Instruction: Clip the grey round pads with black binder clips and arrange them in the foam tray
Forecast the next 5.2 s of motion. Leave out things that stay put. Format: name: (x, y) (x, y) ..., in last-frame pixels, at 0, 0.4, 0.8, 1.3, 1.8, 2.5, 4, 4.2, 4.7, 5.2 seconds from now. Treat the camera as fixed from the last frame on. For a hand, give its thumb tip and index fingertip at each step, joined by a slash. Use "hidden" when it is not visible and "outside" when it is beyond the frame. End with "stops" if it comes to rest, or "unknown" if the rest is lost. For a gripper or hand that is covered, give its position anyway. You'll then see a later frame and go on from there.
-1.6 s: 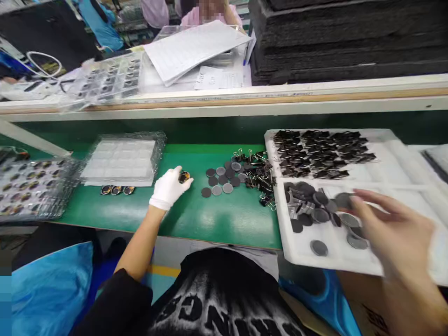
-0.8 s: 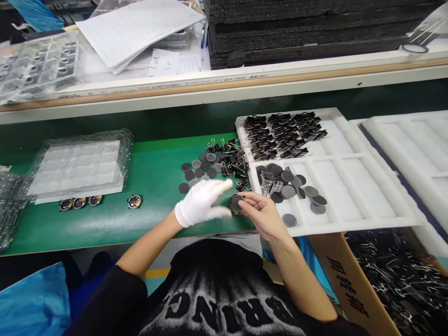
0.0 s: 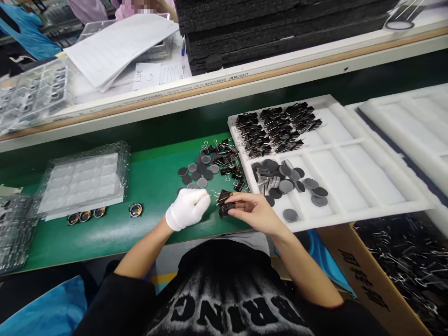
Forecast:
round black and gold watch case: (227, 210) (227, 225) (239, 204) (233, 205) (258, 195) (236, 215) (215, 219) (207, 215) stops
grey round pad: (227, 207) (228, 222) (239, 201) (233, 202) (258, 192) (237, 213) (215, 217) (207, 213) stops
black binder clip: (223, 197) (221, 215) (220, 211) (225, 206) (252, 200) (241, 223) (224, 220) (216, 216) stops
black binder clip: hidden hidden hidden hidden hidden (229, 203) (191, 216) (191, 216) (191, 216) (195, 216)
left hand: (209, 197)/(205, 209) (221, 230)/(198, 225) (215, 221)/(197, 225) (221, 220)/(204, 227) (227, 183)/(216, 179) (217, 205)/(207, 216) (183, 200)/(171, 215) (182, 193)/(178, 199) (178, 188)/(183, 186) (182, 186)/(177, 186)
right hand: (227, 212)/(224, 203) (228, 226)/(221, 223) (240, 204)/(238, 196) (234, 202)/(236, 196) (257, 189)/(255, 188) (237, 214)/(233, 205) (214, 228)/(209, 209) (211, 221)/(201, 208) (214, 222)/(203, 213) (209, 221)/(204, 209)

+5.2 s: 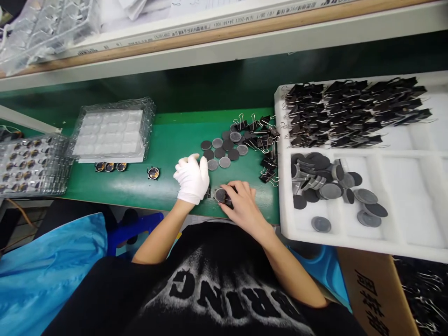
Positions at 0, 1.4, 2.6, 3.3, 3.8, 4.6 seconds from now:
grey round pad: (221, 195) (360, 172) hidden hidden hidden hidden
black binder clip: (230, 200) (380, 173) hidden hidden hidden hidden
black binder clip: (208, 193) (340, 168) hidden hidden hidden hidden
round black and gold watch case: (153, 173) (153, 173) (150, 173) (201, 172) (269, 183) (279, 197)
grey round pad: hidden hidden (363, 191) (352, 186) (286, 191) (276, 193)
left hand: (201, 159)/(195, 157) (242, 197)/(250, 189) (158, 171)/(139, 166) (200, 168)/(203, 159) (258, 178)/(266, 165) (250, 144)/(245, 138)
right hand: (222, 201)/(219, 188) (366, 176)/(356, 169) (353, 186)/(356, 177) (342, 181)/(339, 169) (294, 194)/(293, 184) (281, 196)/(274, 191)

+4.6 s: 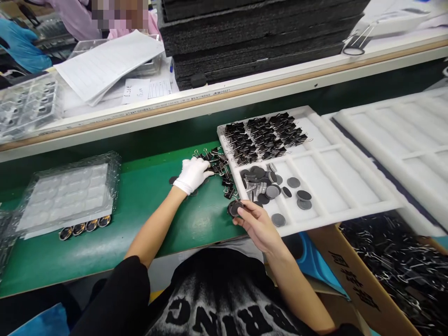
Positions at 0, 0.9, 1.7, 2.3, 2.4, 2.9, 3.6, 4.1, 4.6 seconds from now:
round black and gold watch case: (234, 210) (206, 243) (207, 209) (229, 198) (229, 197) (204, 208) (225, 213) (226, 218) (255, 204)
grey round pad: (235, 207) (220, 238) (219, 208) (235, 198) (233, 196) (218, 209) (231, 210) (229, 216) (248, 204)
black binder clip: hidden (214, 229) (209, 214) (232, 210) (229, 209) (212, 219) (239, 212) (248, 208) (257, 204)
black binder clip: hidden hidden hidden hidden hidden (211, 203) (213, 220) (219, 220) (238, 208)
left hand: (211, 172)/(207, 168) (212, 240)/(188, 231) (208, 225)/(190, 233) (200, 144)/(192, 154) (200, 147)/(193, 155) (197, 208)/(186, 217) (208, 229)/(189, 232) (214, 215)/(206, 234) (233, 210)/(219, 218)
right hand: (238, 209)/(235, 206) (221, 242)/(213, 243) (219, 208)/(217, 206) (237, 195)/(233, 199) (237, 194)/(231, 199) (213, 212)/(208, 211) (226, 219)/(221, 215) (228, 222)/(222, 218) (246, 214)/(240, 203)

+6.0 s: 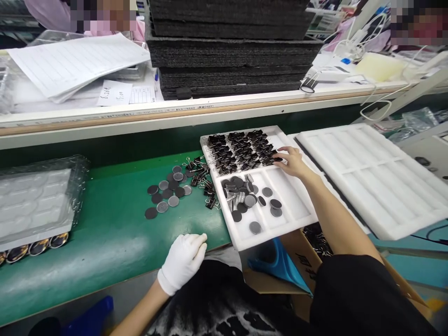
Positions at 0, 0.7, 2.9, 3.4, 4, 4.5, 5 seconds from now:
grey round pad: (277, 157) (285, 174) hidden hidden hidden hidden hidden
round black and gold watch case: (59, 240) (59, 240) (59, 240) (115, 223) (146, 205) (157, 211) (174, 219)
round black and gold watch case: (38, 247) (38, 247) (38, 247) (100, 232) hidden hidden (132, 213)
round black and gold watch case: (17, 253) (17, 253) (17, 253) (82, 239) hidden hidden (116, 225)
round black and gold watch case: outside outside outside (65, 252) (114, 242) stops
grey round pad: hidden hidden hidden hidden (239, 215) (182, 214) (178, 217)
left hand: (202, 244)/(206, 237) (275, 175)/(261, 160) outside (76, 245)/(52, 244) (149, 211)/(148, 200) (143, 203)/(150, 190) (179, 224)/(184, 205)
right hand: (274, 161)/(271, 158) (287, 179)/(284, 177) unknown

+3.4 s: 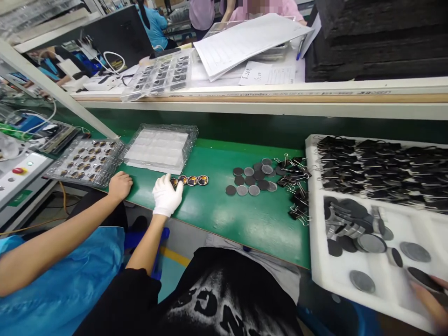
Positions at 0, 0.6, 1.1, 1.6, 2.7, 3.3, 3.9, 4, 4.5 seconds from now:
round black and gold watch case: (203, 180) (228, 178) (241, 187) (263, 202) (300, 228) (307, 228) (316, 234) (334, 229) (360, 240)
round black and gold watch case: (193, 181) hidden hidden (219, 179) stops
round black and gold watch case: (183, 180) hidden hidden (208, 182) stops
round black and gold watch case: (174, 183) (202, 193) stops
grey round pad: hidden (351, 244) (272, 202) (265, 202) (296, 225) (305, 226) (313, 231) (331, 226) (355, 235)
black binder clip: hidden hidden hidden hidden (282, 214) (273, 216) (297, 229) (324, 236) (340, 238)
left hand: (181, 182)/(170, 175) (228, 184)/(230, 175) (227, 175)/(236, 167) (261, 208)/(277, 194) (275, 202)/(266, 212) (265, 218)/(250, 219) (285, 218)/(269, 222) (299, 204)/(287, 200) (301, 178)/(290, 181)

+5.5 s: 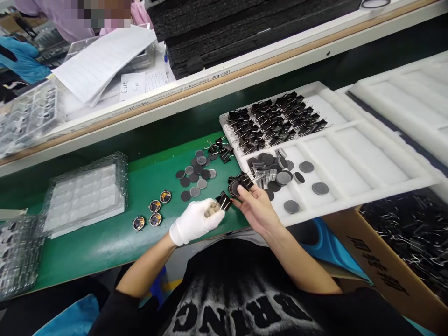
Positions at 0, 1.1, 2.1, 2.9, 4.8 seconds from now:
round black and gold watch case: (235, 189) (222, 217) (207, 207) (226, 207) hidden
grey round pad: (235, 187) (222, 215) (207, 206) (226, 204) (313, 84)
black binder clip: (245, 181) (231, 215) (213, 203) (235, 204) hidden
black binder clip: (223, 201) (203, 213) (201, 212) (219, 205) (303, 89)
left hand: (221, 209)/(213, 216) (195, 181)/(188, 179) (194, 183)/(190, 184) (205, 194)/(206, 207) (218, 222)/(223, 216)
right hand: (238, 186)/(238, 183) (230, 219)/(222, 210) (215, 209)/(205, 202) (224, 206)/(225, 210) (318, 87)/(311, 79)

